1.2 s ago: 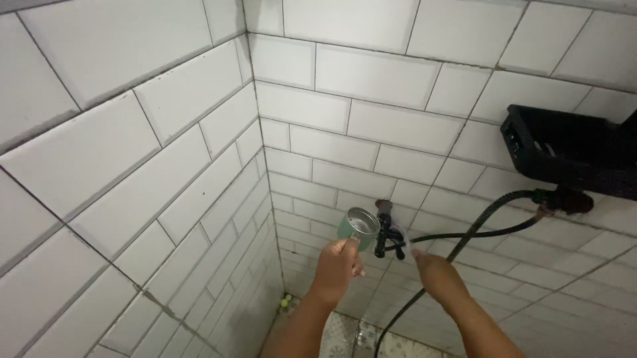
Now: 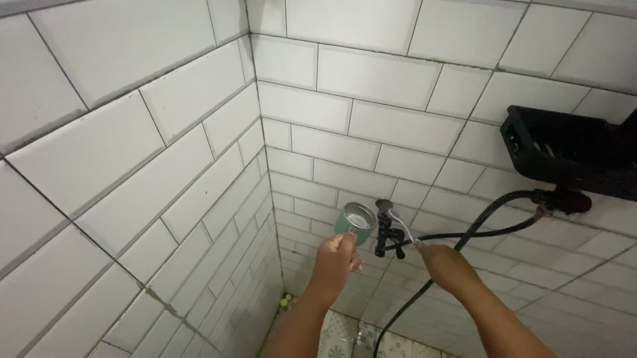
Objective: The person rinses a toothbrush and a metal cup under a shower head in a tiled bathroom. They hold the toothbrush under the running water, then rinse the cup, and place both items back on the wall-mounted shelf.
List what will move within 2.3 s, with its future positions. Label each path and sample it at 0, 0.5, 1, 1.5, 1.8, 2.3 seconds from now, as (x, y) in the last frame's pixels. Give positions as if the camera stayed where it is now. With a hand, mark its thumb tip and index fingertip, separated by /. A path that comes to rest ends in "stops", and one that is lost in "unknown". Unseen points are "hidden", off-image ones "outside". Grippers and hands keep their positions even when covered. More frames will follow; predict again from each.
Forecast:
green metal cup: (355, 223) (353, 228) (351, 223) (348, 226) (349, 226) (338, 232)
purple and white toothbrush: (407, 232) (412, 233) (391, 228) (404, 242) (386, 253) (382, 242)
left hand: (351, 235)/(353, 254) (349, 238)/(347, 261) (349, 235)/(350, 255) (346, 236)/(350, 257) (346, 237)/(349, 259) (334, 244)/(335, 263)
right hand: (418, 252)/(415, 245) (423, 252)/(426, 249) (401, 243)/(409, 254) (416, 261)/(411, 277) (385, 268)/(379, 285) (379, 266)/(369, 279)

